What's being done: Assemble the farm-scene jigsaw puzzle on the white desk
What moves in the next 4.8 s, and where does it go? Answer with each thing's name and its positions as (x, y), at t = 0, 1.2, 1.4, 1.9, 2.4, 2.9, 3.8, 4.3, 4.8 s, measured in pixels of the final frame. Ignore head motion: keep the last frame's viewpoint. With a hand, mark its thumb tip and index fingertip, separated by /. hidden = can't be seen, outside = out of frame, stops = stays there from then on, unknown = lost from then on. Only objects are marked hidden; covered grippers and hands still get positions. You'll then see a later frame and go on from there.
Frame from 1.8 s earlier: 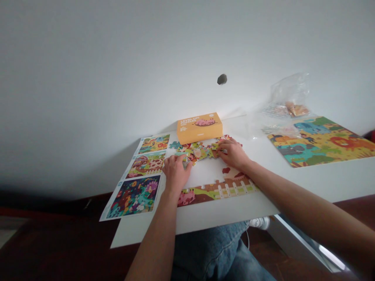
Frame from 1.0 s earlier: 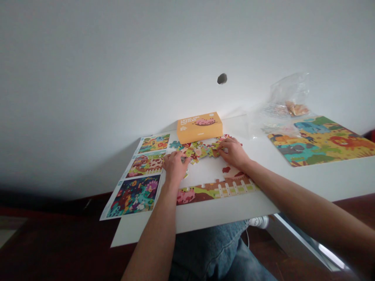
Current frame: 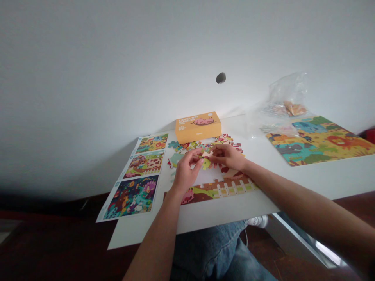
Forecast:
light green jigsaw piece: (206, 159) (211, 174) (210, 175) (212, 173) (212, 175) hidden hidden hidden hidden
left hand: (202, 160)/(202, 151) (214, 178)/(219, 171) (215, 179)/(221, 171) (217, 182)/(226, 178) (213, 183)/(220, 172) (196, 218)/(197, 188) (199, 218)/(196, 188) (199, 222)/(197, 186) (196, 224)/(199, 185)
right hand: (210, 159)/(209, 156) (218, 145)/(227, 153) (218, 146)/(228, 153) (219, 147)/(228, 153) (219, 147)/(226, 154) (209, 202)/(208, 180) (211, 188)/(215, 169) (233, 179)/(237, 161) (240, 175)/(243, 159)

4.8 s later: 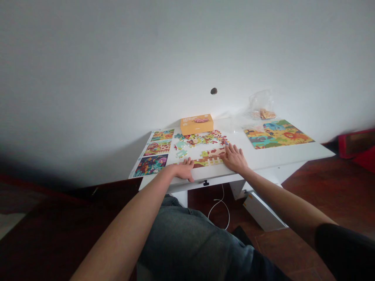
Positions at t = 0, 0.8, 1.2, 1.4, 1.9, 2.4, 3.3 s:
left hand: (191, 182)/(195, 162) (193, 183)/(193, 164) (187, 184)/(188, 165) (190, 187)/(188, 168) (185, 187)/(182, 170) (179, 157)/(177, 152) (193, 150)/(193, 144)
right hand: (222, 155)/(226, 146) (224, 154)/(226, 148) (225, 154)/(226, 148) (226, 156)/(226, 149) (229, 159)/(228, 151) (206, 134)/(204, 135) (201, 149)/(196, 144)

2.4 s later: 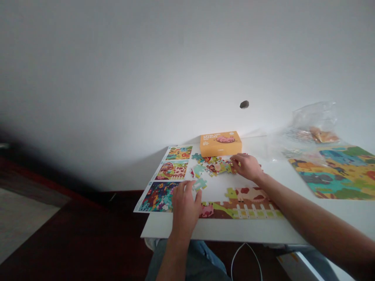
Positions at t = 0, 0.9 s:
left hand: (198, 189)/(195, 181) (215, 178)/(216, 169)
right hand: (234, 159)/(231, 159) (226, 178)/(219, 170)

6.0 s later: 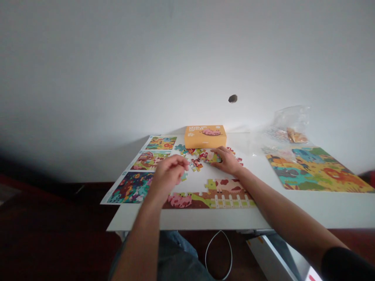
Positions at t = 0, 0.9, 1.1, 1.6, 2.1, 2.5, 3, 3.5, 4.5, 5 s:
brown-spotted jigsaw piece: hidden hidden hidden hidden hidden hidden hidden (226, 153) (202, 180) (199, 177)
left hand: (190, 162)/(190, 161) (195, 169)/(199, 163) (197, 169)/(200, 164) (198, 168)/(196, 168) (197, 165)/(196, 166) (198, 168)/(198, 167) (192, 167)/(196, 164) (197, 172)/(195, 164) (199, 173)/(203, 172) (195, 169)/(196, 169)
right hand: (213, 164)/(211, 151) (208, 170)/(201, 161) (208, 169)/(203, 164) (207, 166)/(204, 161) (207, 170)/(207, 164) (206, 168)/(208, 168) (228, 157)/(227, 148) (225, 159)/(226, 149) (209, 174)/(208, 176) (214, 161)/(216, 165)

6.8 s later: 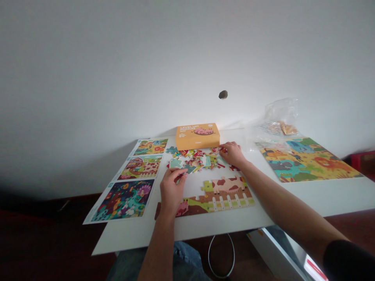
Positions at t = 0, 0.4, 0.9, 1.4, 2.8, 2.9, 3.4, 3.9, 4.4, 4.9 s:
pink and red patterned jigsaw piece: hidden hidden hidden hidden (224, 145) (224, 144) (206, 180) stops
left hand: (184, 174)/(187, 170) (181, 171)/(179, 168) (201, 183)/(204, 179) (214, 208)/(217, 190) (212, 204)/(217, 190) (212, 204)/(216, 189) (205, 191)/(205, 177) (206, 190)/(210, 181) stops
right hand: (220, 152)/(219, 148) (219, 152)/(218, 151) (218, 153)/(216, 149) (221, 152)/(221, 153) (230, 145)/(228, 142) (230, 145)/(228, 142) (212, 174)/(205, 172) (212, 168)/(207, 170) (209, 172)/(207, 167) (211, 172)/(207, 167)

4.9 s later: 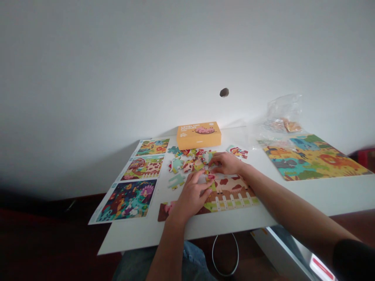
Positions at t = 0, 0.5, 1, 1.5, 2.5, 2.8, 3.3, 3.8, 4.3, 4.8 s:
left hand: (209, 190)/(214, 181) (207, 186)/(212, 180) (205, 184)/(210, 181) (205, 185)/(209, 182) (205, 185)/(210, 183) (206, 184)/(211, 182) (203, 186)/(205, 189) (216, 205)/(215, 206) (212, 190)/(215, 192) (191, 179)/(192, 169)
right hand: (213, 171)/(209, 166) (212, 176)/(209, 168) (213, 176)/(210, 168) (212, 178)/(207, 166) (214, 165)/(211, 158) (216, 159)/(214, 156) (212, 179)/(211, 174) (222, 180)/(217, 181) (214, 169)/(212, 168) (214, 167)/(213, 166)

